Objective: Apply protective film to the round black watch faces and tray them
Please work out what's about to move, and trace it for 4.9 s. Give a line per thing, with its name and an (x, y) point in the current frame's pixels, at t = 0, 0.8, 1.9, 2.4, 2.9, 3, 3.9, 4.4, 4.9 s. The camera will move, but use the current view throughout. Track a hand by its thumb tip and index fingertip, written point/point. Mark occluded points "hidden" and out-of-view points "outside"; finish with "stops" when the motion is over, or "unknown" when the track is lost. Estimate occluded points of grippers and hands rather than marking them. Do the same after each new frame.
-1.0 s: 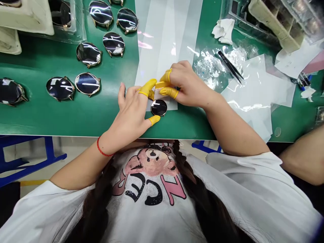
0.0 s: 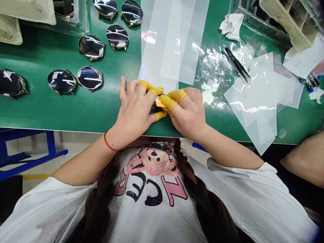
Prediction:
round black watch face: (157, 105) (163, 103) (161, 103) (162, 103) (162, 102) (162, 104) outside outside outside
round black watch face: (117, 36) (117, 36) (117, 36) (117, 36) (117, 36) (117, 36) (117, 36) (117, 36) (157, 86)
small yellow and white scraper card: (160, 102) (165, 117) (169, 103) (174, 105) (169, 106) (164, 112) (182, 60) (177, 66) (183, 64)
right hand: (167, 105)/(162, 105) (173, 117)/(162, 115) (175, 104)/(167, 101) (178, 106)/(176, 108) (176, 107)/(170, 107) (172, 111)/(165, 111) (185, 57)/(185, 67) (181, 66)/(191, 76) (182, 67)/(187, 69)

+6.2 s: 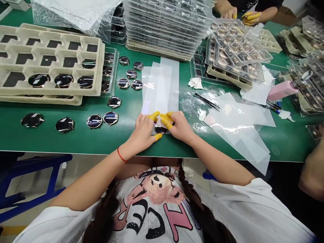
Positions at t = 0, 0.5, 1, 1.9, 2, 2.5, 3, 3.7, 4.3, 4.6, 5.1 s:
small yellow and white scraper card: (162, 121) (160, 120) (163, 111) (157, 116) (162, 116) (159, 135) (164, 136) (174, 126) (173, 123) (171, 121) (168, 120)
left hand: (157, 133)/(159, 119) (157, 133)/(157, 122) (158, 133)/(156, 118) (158, 134)/(157, 113) (158, 133)/(158, 112) (156, 133)/(163, 123) (159, 134)/(163, 124) (159, 133)/(163, 124) (158, 134)/(160, 119) stops
right hand: (161, 120)/(167, 124) (160, 119)/(163, 121) (161, 111)/(162, 114) (159, 116)/(159, 120) (162, 115)/(160, 117) (162, 136)/(156, 136) (168, 135)/(161, 135) (174, 121)/(181, 129) (171, 119)/(176, 124) (170, 117)/(174, 123) (167, 118)/(172, 123)

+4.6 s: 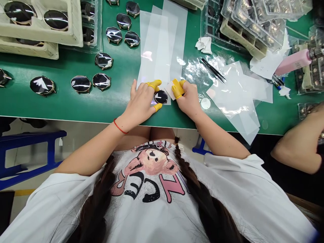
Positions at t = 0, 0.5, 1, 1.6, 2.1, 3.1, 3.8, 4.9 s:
small yellow and white scraper card: (172, 90) (168, 89) (168, 90) (168, 91) (174, 90) (176, 90) (174, 91) (171, 79)
left hand: (157, 104)/(159, 87) (159, 103)/(159, 86) (159, 104)/(160, 84) (157, 104)/(160, 84) (158, 104)/(161, 84) (159, 105)/(161, 86) (159, 108)/(160, 82) (162, 106)/(164, 81)
right hand: (171, 85)/(175, 93) (167, 86)/(172, 93) (171, 88)/(173, 94) (169, 92)/(171, 96) (174, 88)/(174, 93) (179, 90)/(174, 91) (174, 93)/(173, 93) (168, 76)/(169, 82)

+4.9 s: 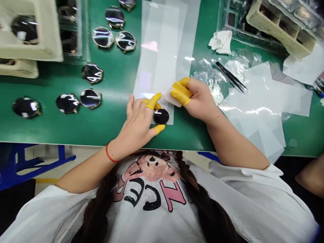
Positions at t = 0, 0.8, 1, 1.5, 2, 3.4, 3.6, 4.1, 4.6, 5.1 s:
round black watch face: (161, 116) (94, 64) (70, 46) outside stops
round black watch face: (92, 73) (92, 73) (92, 73) (96, 74) (161, 122) (160, 120) (161, 120) (163, 120) stops
small yellow and white scraper card: (175, 95) (171, 99) (170, 99) (170, 98) (177, 96) (168, 104) (169, 103) (159, 106) (163, 119) (170, 108)
left hand: (163, 124)/(165, 99) outside (67, 60)/(68, 28) (96, 81)/(96, 68) (157, 128)/(167, 107) (161, 126)/(159, 100) (160, 125)/(159, 97) (162, 125)/(159, 96) (166, 127)/(161, 94) (164, 127)/(167, 99)
right hand: (170, 93)/(173, 95) (170, 97)/(184, 102) (170, 98)/(184, 103) (168, 100)/(182, 103) (171, 96)/(175, 96) (163, 108)/(168, 106) (167, 104)/(171, 103) (153, 108)/(163, 108) (163, 117)/(166, 118) (169, 112)/(165, 110)

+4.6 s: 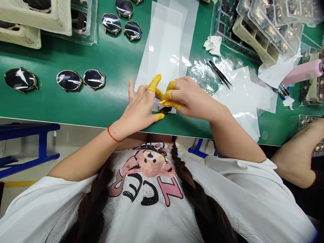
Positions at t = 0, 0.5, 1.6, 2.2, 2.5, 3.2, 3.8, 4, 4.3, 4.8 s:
round black watch face: (165, 107) (165, 106) (164, 107) (164, 106) (163, 106) (164, 107) (165, 106) (166, 106) (113, 48) outside
small yellow and white scraper card: (164, 103) (171, 93) (169, 117) (178, 107) (174, 109) (164, 116) (199, 98) (181, 75) (167, 77) (169, 76)
left hand: (164, 113)/(162, 79) (163, 112)/(167, 84) (163, 112)/(167, 100) (162, 112)/(168, 100) (162, 112)/(166, 99) (158, 110)/(165, 101) (164, 114)/(164, 87) (165, 113)/(163, 97) (113, 61)/(100, 11) unknown
right hand: (164, 99)/(166, 103) (170, 95)/(165, 95) (173, 119)/(165, 116) (180, 105)/(187, 115) (179, 107)/(182, 114) (171, 117)/(161, 115) (201, 100)/(194, 94) (185, 76)/(183, 78) (169, 80)/(171, 84) (173, 79)/(177, 86)

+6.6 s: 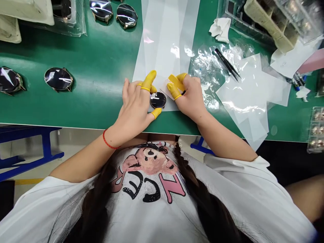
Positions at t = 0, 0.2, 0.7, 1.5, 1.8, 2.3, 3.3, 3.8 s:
small yellow and white scraper card: (170, 86) (163, 97) (159, 86) (157, 88) (156, 109) (165, 101) (174, 102) (174, 96)
left hand: (157, 109)/(157, 80) (158, 109)/(157, 80) (156, 108)/(158, 80) (158, 109)/(157, 85) (155, 108)/(162, 95) (157, 109)/(163, 96) (158, 110)/(163, 97) (157, 109)/(160, 91)
right hand: (169, 87)/(170, 89) (161, 96)/(167, 95) (159, 87)/(161, 86) (156, 89)/(156, 90) (160, 109)/(154, 108) (169, 103)/(161, 98) (173, 101)/(177, 106) (172, 94)/(176, 99)

